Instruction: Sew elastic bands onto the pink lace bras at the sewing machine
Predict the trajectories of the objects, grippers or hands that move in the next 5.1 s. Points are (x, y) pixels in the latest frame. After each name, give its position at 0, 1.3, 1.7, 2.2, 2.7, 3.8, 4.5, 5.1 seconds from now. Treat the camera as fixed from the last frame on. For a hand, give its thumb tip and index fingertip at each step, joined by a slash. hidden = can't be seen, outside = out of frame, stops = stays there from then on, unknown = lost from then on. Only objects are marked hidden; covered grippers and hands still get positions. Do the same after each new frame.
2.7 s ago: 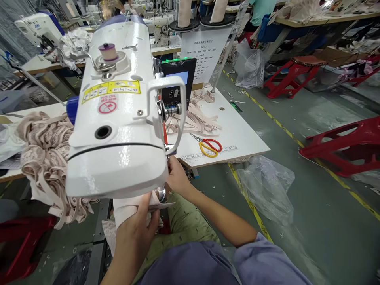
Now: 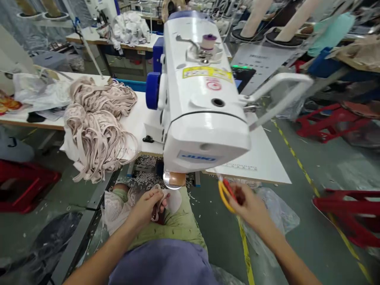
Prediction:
red and yellow scissors: (226, 192) (191, 219) (182, 217) (185, 216) hidden hidden hidden hidden
pink lace bra: (169, 202) (163, 203) (160, 202) (160, 203) (165, 201) (178, 203) (151, 184) (151, 185)
left hand: (166, 191)/(166, 200) (161, 191)/(160, 201) (163, 191)/(159, 203) (162, 193)/(157, 204) (165, 191)/(163, 205) (175, 262)/(168, 194) (175, 199)/(172, 179) (172, 196)/(172, 181)
right hand: (226, 194)/(227, 187) (194, 225)/(189, 211) (184, 225)/(181, 208) (186, 220)/(183, 210) (203, 183)/(202, 173) (193, 185)/(185, 189) unknown

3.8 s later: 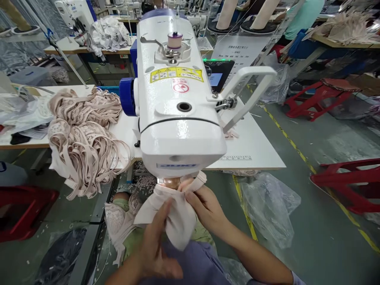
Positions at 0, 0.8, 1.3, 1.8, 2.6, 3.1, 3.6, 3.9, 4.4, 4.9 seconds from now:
pink lace bra: (173, 211) (146, 193) (146, 194) (145, 193) (153, 191) (155, 190) (192, 211) (191, 218) (177, 220) (181, 216)
left hand: (177, 275)/(163, 202) (172, 205)/(168, 184) (169, 202)/(168, 186) (165, 204)/(163, 183) (171, 203)/(170, 181) (171, 208)/(156, 180) (193, 253)/(186, 213) (176, 223)/(182, 198) (173, 224)/(178, 232) (161, 217)/(160, 207)

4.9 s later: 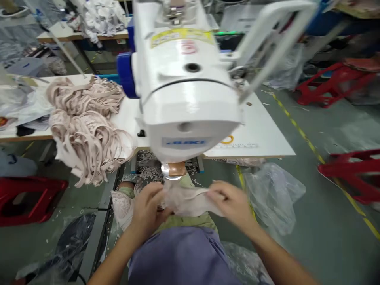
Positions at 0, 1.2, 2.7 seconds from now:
pink lace bra: (185, 201) (183, 192) hidden
pink lace bra: hidden (128, 208) (202, 199)
left hand: (165, 202)/(164, 192) (127, 216)/(128, 227) (205, 207)/(202, 207)
right hand: (210, 191)/(210, 193) (144, 195)/(149, 180) (204, 183)/(202, 157)

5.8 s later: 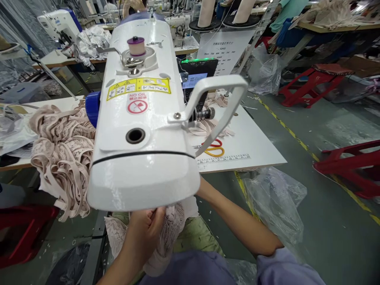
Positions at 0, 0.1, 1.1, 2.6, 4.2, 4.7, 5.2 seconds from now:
pink lace bra: (170, 228) (171, 225) (176, 211) (170, 218) (169, 211) (190, 221) hidden
left hand: (163, 205)/(170, 197) (162, 206)/(170, 198) (164, 210)/(167, 202) (155, 203)/(161, 194) (154, 197)/(150, 197) (158, 209)/(158, 205) (134, 217)/(135, 209)

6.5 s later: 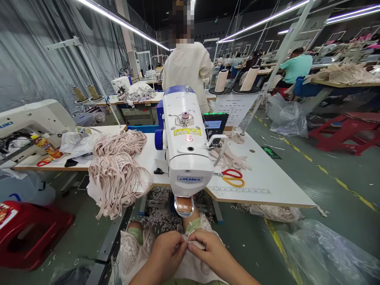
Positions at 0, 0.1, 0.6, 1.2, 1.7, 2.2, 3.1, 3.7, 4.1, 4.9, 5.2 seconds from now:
pink lace bra: (190, 266) (191, 264) (185, 273) (195, 272) (193, 257) (196, 242) (198, 239) (198, 229) (195, 224) (194, 224) (198, 220)
left hand: (184, 243)/(184, 252) (183, 241)/(187, 249) (185, 249)/(189, 253) (186, 246)/(186, 247) (186, 233)/(187, 239) (185, 226)/(189, 229) (192, 228)/(196, 224) (185, 213)/(185, 211) (177, 212)/(186, 205) (180, 215)/(187, 203) (181, 214)/(187, 203)
right hand: (189, 244)/(189, 247) (192, 237)/(194, 241) (191, 267)/(192, 276) (189, 256)/(189, 264) (192, 246)/(193, 256) (197, 223)/(196, 231) (198, 230)/(197, 237) (194, 208)/(195, 213) (191, 203)/(194, 209) (197, 208)/(192, 196) (196, 200)/(189, 196)

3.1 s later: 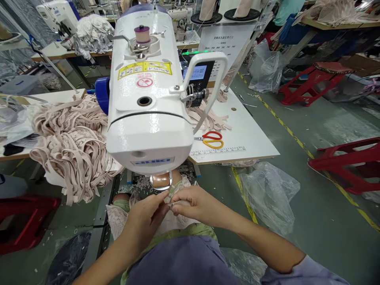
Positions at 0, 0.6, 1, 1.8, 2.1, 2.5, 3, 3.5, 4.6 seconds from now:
pink lace bra: (173, 215) (174, 205) (170, 200) (170, 200) (174, 195) (174, 192) (175, 192) (171, 193) (139, 231)
left hand: (166, 206)/(171, 200) (159, 191)/(160, 189) (151, 191)/(160, 182) (154, 193)/(162, 179) (155, 192)/(161, 180) (155, 189)/(160, 188) (154, 189)/(161, 181) (151, 187)/(156, 183) (130, 212)/(134, 217)
right hand: (174, 207)/(172, 214) (168, 184)/(171, 190) (166, 179)/(170, 184) (173, 182)/(167, 171) (172, 174)/(164, 171) (168, 168)/(163, 172) (170, 170)/(160, 162) (168, 172)/(159, 165) (141, 197)/(140, 196)

